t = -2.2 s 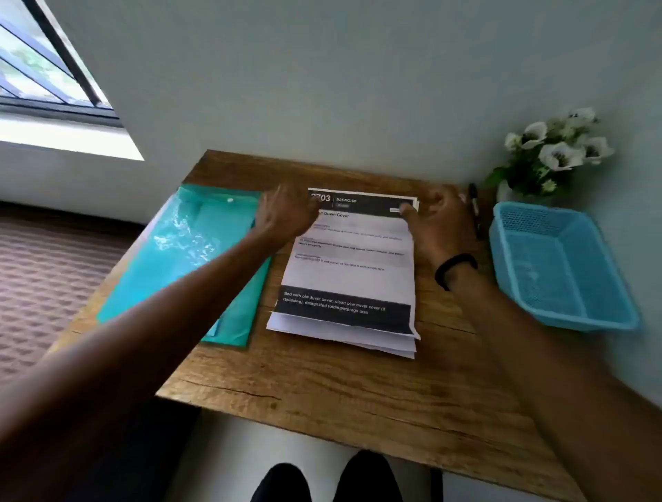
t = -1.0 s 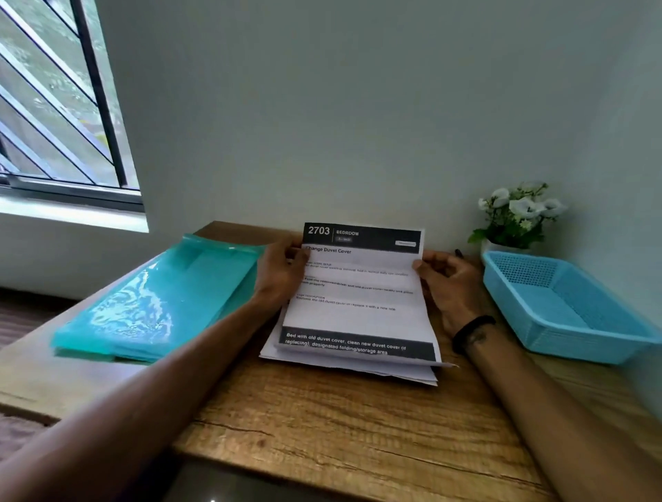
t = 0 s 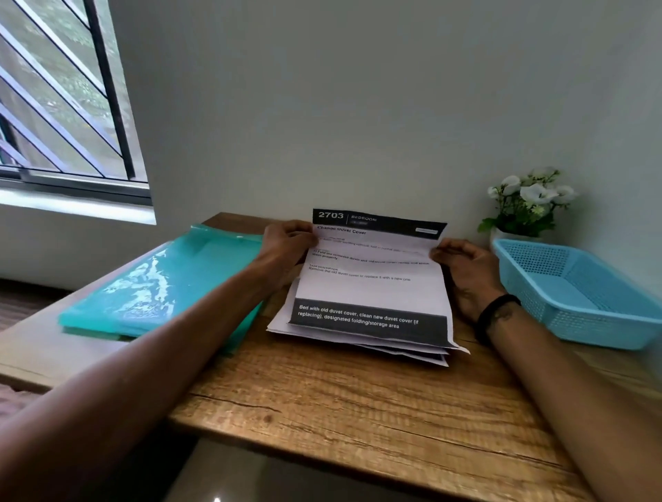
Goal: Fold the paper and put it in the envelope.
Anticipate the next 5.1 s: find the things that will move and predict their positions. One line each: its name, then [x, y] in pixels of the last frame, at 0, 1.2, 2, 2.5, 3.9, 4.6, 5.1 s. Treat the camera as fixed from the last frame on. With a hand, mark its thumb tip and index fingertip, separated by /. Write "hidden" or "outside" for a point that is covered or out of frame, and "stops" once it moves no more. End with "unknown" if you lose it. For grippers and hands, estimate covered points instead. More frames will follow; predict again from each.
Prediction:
printed paper sheet headed 2703: [373, 277] [366, 259] [372, 246] [370, 235] [370, 232] [367, 240] [349, 291]
left hand: [315, 241]/[320, 236] [326, 238]/[323, 233] [308, 230]/[319, 227] [308, 216]/[318, 220] [351, 224]/[353, 218] [324, 228]/[335, 223] [255, 197]/[265, 214]
right hand: [427, 255]/[435, 245] [416, 246]/[419, 233] [440, 234]/[423, 231] [417, 249]/[426, 225] [399, 239]/[401, 223] [425, 240]/[419, 234] [414, 300]/[405, 297]

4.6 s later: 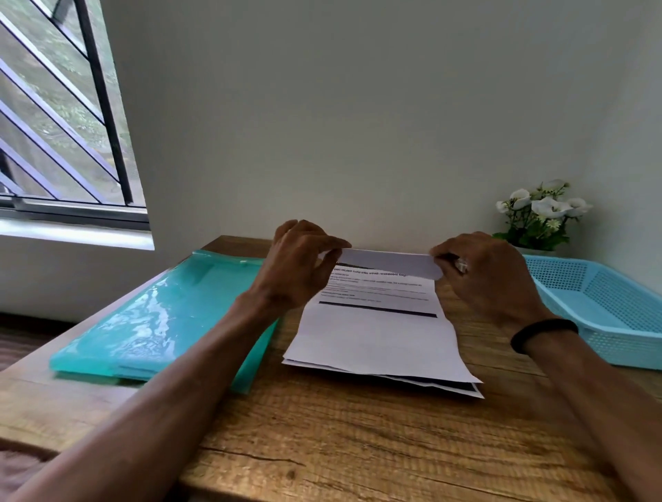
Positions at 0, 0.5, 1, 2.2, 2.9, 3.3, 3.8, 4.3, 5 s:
printed paper sheet headed 2703: [385, 263] [381, 316] [375, 319] stops
white envelope with yellow flap: hidden [236, 321] [236, 321] [253, 311] [263, 178] [259, 184] [219, 312] [207, 259] [266, 249]
bunch of spare white envelopes: hidden [233, 329] [233, 329] [250, 319] [250, 184] [245, 189] [211, 350] [180, 345] [180, 345]
left hand: [335, 251]/[346, 245] [262, 221]/[272, 238] [219, 284]/[229, 264] [202, 251]/[190, 233] [219, 273]/[208, 268] [154, 213]/[191, 228] [229, 252]/[223, 249] [256, 264]/[228, 190] [327, 285]/[335, 209]
right hand: [441, 260]/[435, 254] [438, 327]/[428, 323] [261, 288]/[263, 289] [260, 250]/[261, 248] [310, 101]/[305, 102] [303, 103]/[303, 105] [265, 237]/[265, 238] [290, 220]/[290, 219] [359, 261]/[357, 241]

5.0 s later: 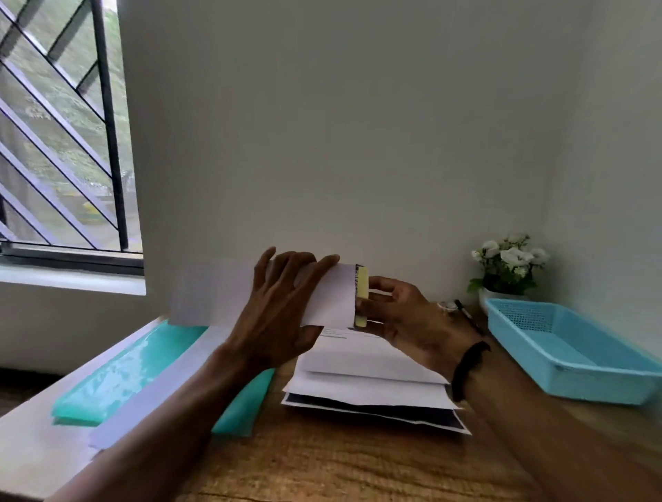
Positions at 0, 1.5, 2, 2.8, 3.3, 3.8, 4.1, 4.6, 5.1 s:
printed paper sheet headed 2703: [372, 359] [372, 359] [378, 370] [380, 319] [410, 252] [390, 281] [390, 290] [372, 290] hidden
white envelope with yellow flap: [267, 295] [275, 287] [269, 281] [249, 283] [249, 281] [247, 286] [250, 286] [269, 290] [277, 291]
left hand: [322, 328]/[329, 258] [283, 311]/[277, 261] [275, 303]/[266, 259] [261, 302]/[247, 261] [262, 303]/[247, 255] [260, 307]/[253, 254] [268, 313]/[267, 254] [289, 318]/[288, 259] [294, 321]/[294, 260]
right hand: [351, 306]/[349, 287] [399, 355]/[401, 326] [404, 379]/[403, 351] [411, 325]/[410, 310] [438, 277]/[426, 261] [418, 289]/[417, 278] [421, 300]/[420, 290] [395, 287]/[401, 271] [362, 299]/[362, 293]

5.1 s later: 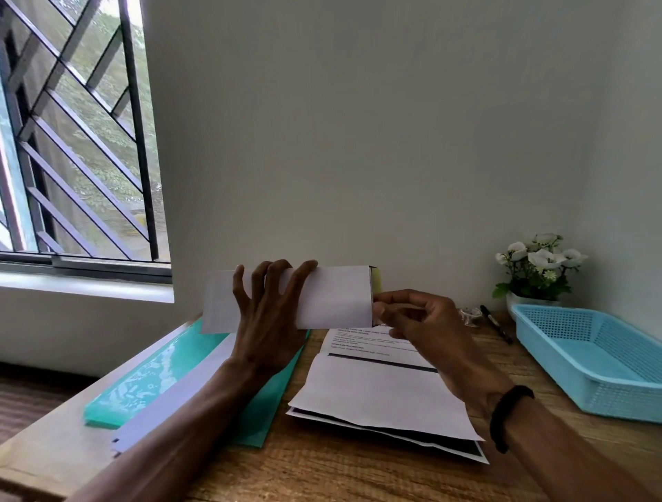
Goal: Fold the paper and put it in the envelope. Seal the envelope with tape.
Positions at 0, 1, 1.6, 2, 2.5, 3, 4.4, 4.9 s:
white envelope with yellow flap: [290, 299] [361, 361] [399, 411] [408, 404] [421, 405] stops
small roll of patterned tape: [468, 317] hidden hidden hidden hidden [464, 316] [435, 336] [482, 355]
small stamp-like piece of tape: hidden hidden hidden hidden hidden hidden [418, 330] [399, 306]
left hand: [309, 328]/[307, 268] [401, 305]/[370, 265] [387, 313]/[383, 318] [381, 289]/[393, 313] [372, 320]/[352, 299] [396, 341]/[384, 327] [411, 322]/[406, 322] [395, 308]/[389, 304]
right hand: [375, 307]/[376, 300] [418, 302]/[423, 287] [406, 315]/[404, 315] [404, 283]/[392, 277] [413, 337]/[417, 335] [460, 327]/[464, 317] [425, 337]/[430, 318] [463, 351]/[481, 340]

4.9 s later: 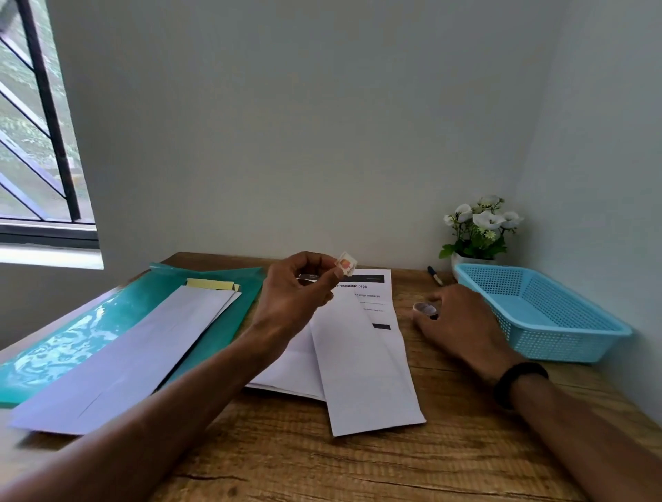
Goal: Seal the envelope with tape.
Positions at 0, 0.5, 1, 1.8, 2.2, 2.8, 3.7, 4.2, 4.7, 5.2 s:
white envelope with yellow flap: [360, 360] [360, 360] [360, 360] [376, 326] [378, 275] [338, 232] [339, 230] [339, 230] [344, 230] [339, 226]
small stamp-like piece of tape: [346, 264] [381, 275] [385, 299] [385, 281] [408, 255] [368, 299] stops
left hand: [342, 265]/[337, 262] [359, 284]/[369, 272] [343, 285]/[307, 255] [341, 272]/[329, 262] [381, 326]/[382, 309] [349, 280]/[343, 269] [357, 298]/[352, 278] [359, 303]/[350, 278] [362, 308]/[349, 279] [363, 300]/[344, 275]
right hand: [408, 308]/[425, 297] [391, 282]/[386, 283] [389, 296]/[388, 300] [384, 291]/[387, 287] [409, 264]/[405, 261] [374, 296]/[375, 300] [373, 297]/[375, 298] [373, 301]/[375, 300] [371, 299]/[388, 285] [377, 296]/[385, 282]

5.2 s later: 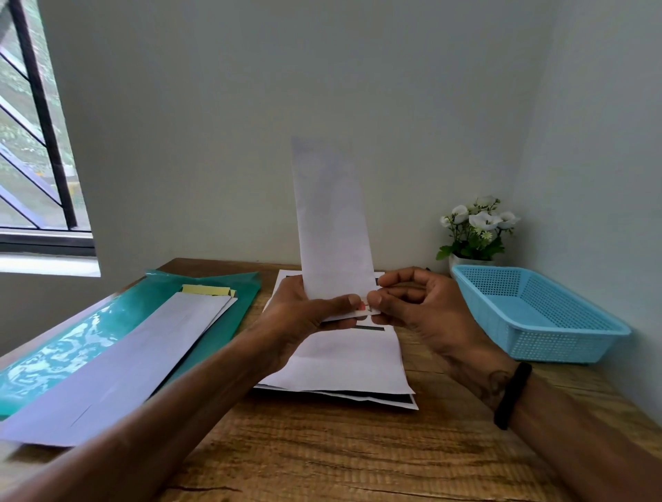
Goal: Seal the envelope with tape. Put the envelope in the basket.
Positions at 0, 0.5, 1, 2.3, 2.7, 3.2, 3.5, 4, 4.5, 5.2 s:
white envelope with yellow flap: [333, 230] [327, 235] [320, 247] [383, 233] [505, 212] [565, 319] [562, 320] [554, 320] stops
small stamp-like piece of tape: [362, 305] [359, 304] [360, 307] hidden [441, 146] hidden hidden hidden hidden hidden
left hand: [359, 303]/[340, 278] [360, 311]/[342, 278] [341, 288]/[330, 265] [407, 195]/[411, 167] [612, 362]/[596, 321] [605, 391]/[626, 372] [569, 362]/[589, 346] [459, 255]/[446, 266] [266, 295]/[263, 303] [289, 294]/[268, 288]
right hand: [373, 299]/[380, 285] [372, 312]/[379, 291] [375, 312]/[381, 296] [495, 204]/[489, 200] outside outside [634, 357]/[653, 349] [641, 293]/[660, 294] [354, 312]/[372, 294] [352, 312]/[367, 282]

